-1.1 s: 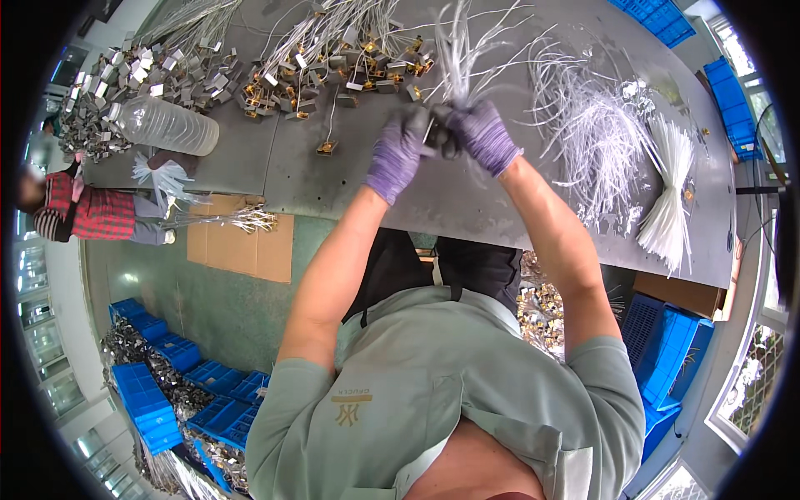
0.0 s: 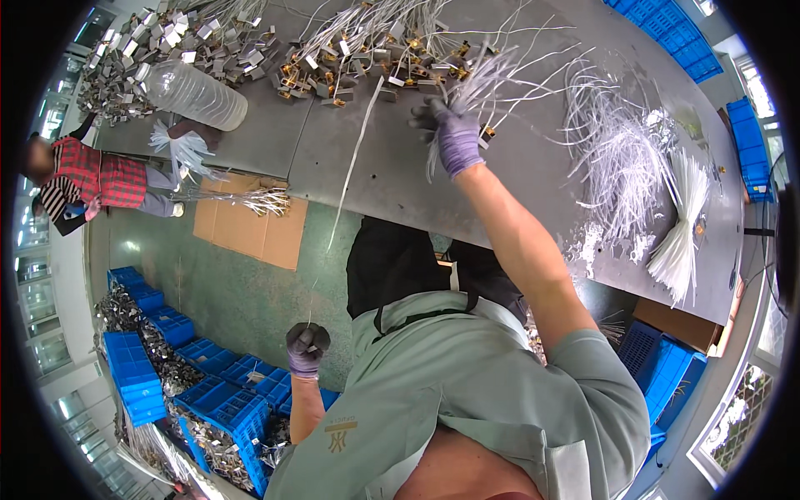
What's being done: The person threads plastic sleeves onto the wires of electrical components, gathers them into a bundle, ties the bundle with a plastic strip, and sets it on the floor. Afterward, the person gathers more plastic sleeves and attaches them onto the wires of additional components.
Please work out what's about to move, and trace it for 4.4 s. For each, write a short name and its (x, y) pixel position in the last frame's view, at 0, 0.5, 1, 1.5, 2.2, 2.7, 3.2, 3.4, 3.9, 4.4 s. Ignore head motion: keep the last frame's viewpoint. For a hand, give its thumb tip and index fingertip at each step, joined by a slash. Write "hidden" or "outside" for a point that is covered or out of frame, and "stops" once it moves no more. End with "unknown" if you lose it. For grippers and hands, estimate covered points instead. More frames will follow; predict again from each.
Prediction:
bunch of clear plastic sleeves: (468, 95) (496, 91) (527, 85) (508, 112) (529, 122) (622, 120) (627, 72) (651, 65) (683, 57) (688, 87)
metal component with white wire: (309, 344) (302, 324) (308, 313) (330, 291) (364, 224) (372, 224) (471, 258) (471, 254) (457, 217) (494, 151)
left hand: (307, 331)/(317, 333) (304, 317)/(312, 321) (313, 305)/(320, 308) (324, 273)/(342, 278) (356, 188)/(379, 183) (372, 210)/(384, 206) (455, 153)/(459, 138) (482, 141)/(478, 157) (470, 197)/(466, 206) (500, 47)/(509, 41)
right hand: (430, 102)/(422, 104) (466, 84)/(452, 81) (513, 74)/(494, 72) (478, 113)/(463, 111) (485, 133)/(471, 123) (601, 103)/(582, 91) (605, 39)/(591, 34) outside (648, 31)/(640, 25) (678, 83)/(659, 76)

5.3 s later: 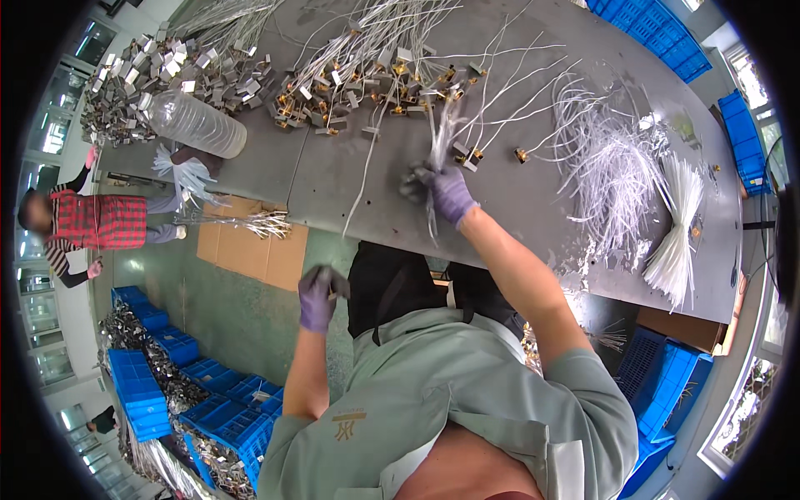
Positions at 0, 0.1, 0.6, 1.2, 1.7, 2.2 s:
bunch of clear plastic sleeves: (439, 150) (428, 140) (463, 103) (455, 119) (418, 169) (507, 142)
metal component with white wire: (332, 292) (330, 322) (318, 343) (320, 326) (383, 251) (488, 180)
left hand: (328, 267)/(332, 283) (329, 296)/(331, 313) (312, 324)/(317, 338) (317, 303)/(323, 319) (368, 211)/(380, 222) (390, 141)/(371, 114)
right hand: (416, 174)/(411, 173) (407, 160)/(403, 157) (435, 104)/(432, 102) (423, 131)/(418, 130) (397, 196)/(392, 202) (506, 141)/(486, 137)

